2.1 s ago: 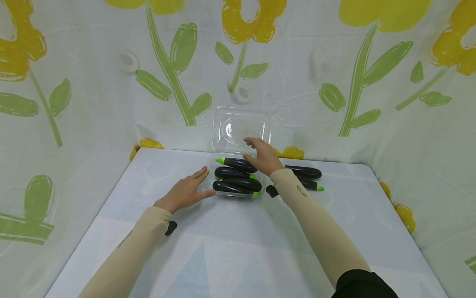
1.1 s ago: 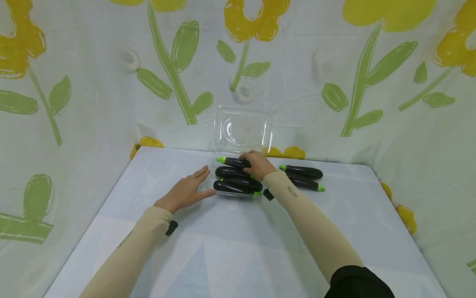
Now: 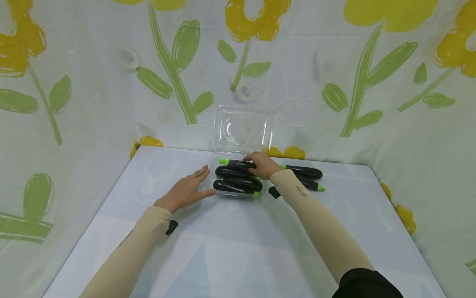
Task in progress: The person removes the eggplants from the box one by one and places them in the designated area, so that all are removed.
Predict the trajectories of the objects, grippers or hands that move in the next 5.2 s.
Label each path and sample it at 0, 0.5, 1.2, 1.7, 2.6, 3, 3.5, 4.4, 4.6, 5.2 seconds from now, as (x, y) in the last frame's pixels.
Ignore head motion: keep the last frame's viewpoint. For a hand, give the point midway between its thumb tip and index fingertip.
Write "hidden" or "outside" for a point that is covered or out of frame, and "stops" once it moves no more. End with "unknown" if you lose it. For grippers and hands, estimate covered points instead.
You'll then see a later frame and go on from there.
dark purple eggplant with green stem: (240, 165) (241, 165) (243, 165) (243, 160) (251, 159) (259, 159) (274, 161) (297, 164) (301, 168) (308, 174)
right hand: (244, 165) (243, 169) (245, 167) (246, 163) (255, 162) (263, 162) (278, 163) (301, 167) (306, 171) (312, 177)

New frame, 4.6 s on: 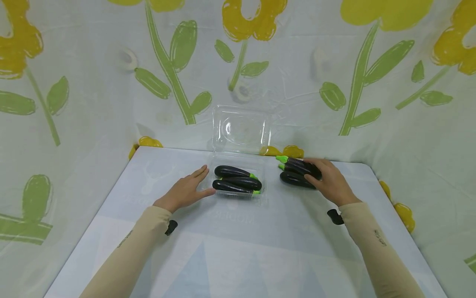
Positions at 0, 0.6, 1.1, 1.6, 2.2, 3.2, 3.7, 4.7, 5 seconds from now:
dark purple eggplant with green stem: (300, 166) (306, 174) (304, 180) (302, 185) (303, 188) (302, 191) (303, 191) (307, 192) (307, 192)
right hand: (304, 170) (311, 176) (311, 182) (309, 186) (309, 190) (309, 192) (311, 187) (295, 177) (286, 173)

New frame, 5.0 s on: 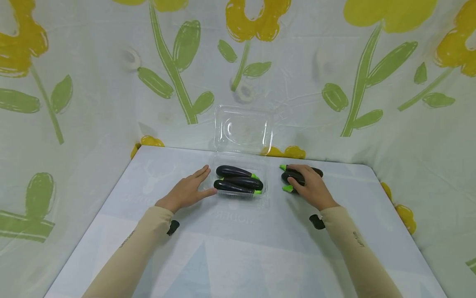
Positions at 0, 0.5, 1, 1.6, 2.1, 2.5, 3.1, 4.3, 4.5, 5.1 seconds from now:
right hand: (287, 173) (273, 168) (256, 164) (239, 157) (231, 156) (229, 166) (223, 171) (227, 170) (227, 170) (227, 165)

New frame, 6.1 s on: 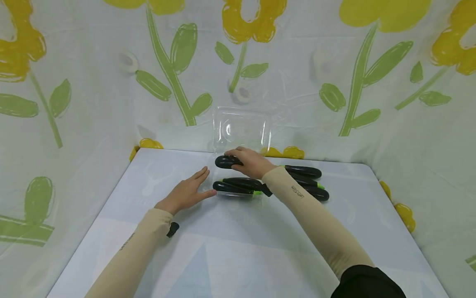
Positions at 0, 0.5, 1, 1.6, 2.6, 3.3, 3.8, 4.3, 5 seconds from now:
dark purple eggplant with green stem: (237, 163) (244, 163) (253, 165) (275, 167) (304, 182) (311, 195) (309, 199) stops
right hand: (226, 162) (235, 162) (244, 163) (266, 166) (298, 182) (303, 194) (300, 197) stops

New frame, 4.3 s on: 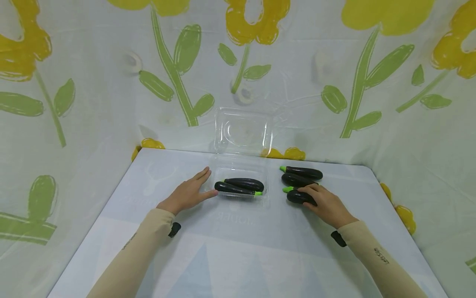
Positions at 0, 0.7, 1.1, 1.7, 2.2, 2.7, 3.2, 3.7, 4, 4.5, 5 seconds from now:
dark purple eggplant with green stem: (309, 200) (308, 201) (308, 201) (311, 202) (313, 203) (318, 207) stops
right hand: (301, 198) (300, 200) (301, 201) (301, 201) (301, 197) (300, 194) (295, 191) (282, 187) (273, 185) (259, 184) (250, 180)

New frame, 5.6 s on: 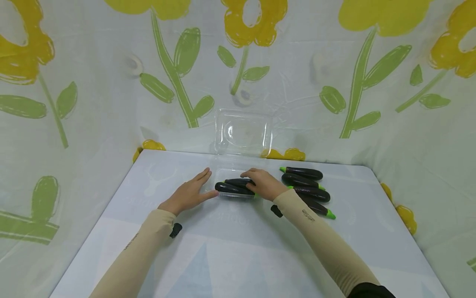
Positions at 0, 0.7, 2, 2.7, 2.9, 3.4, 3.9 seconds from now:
slender dark eggplant with green stem: (244, 182) (242, 180) (242, 178) (242, 169) (245, 169) (250, 171) (263, 176)
right hand: (242, 182) (240, 182) (241, 180) (245, 171) (246, 171) (253, 174) (267, 180)

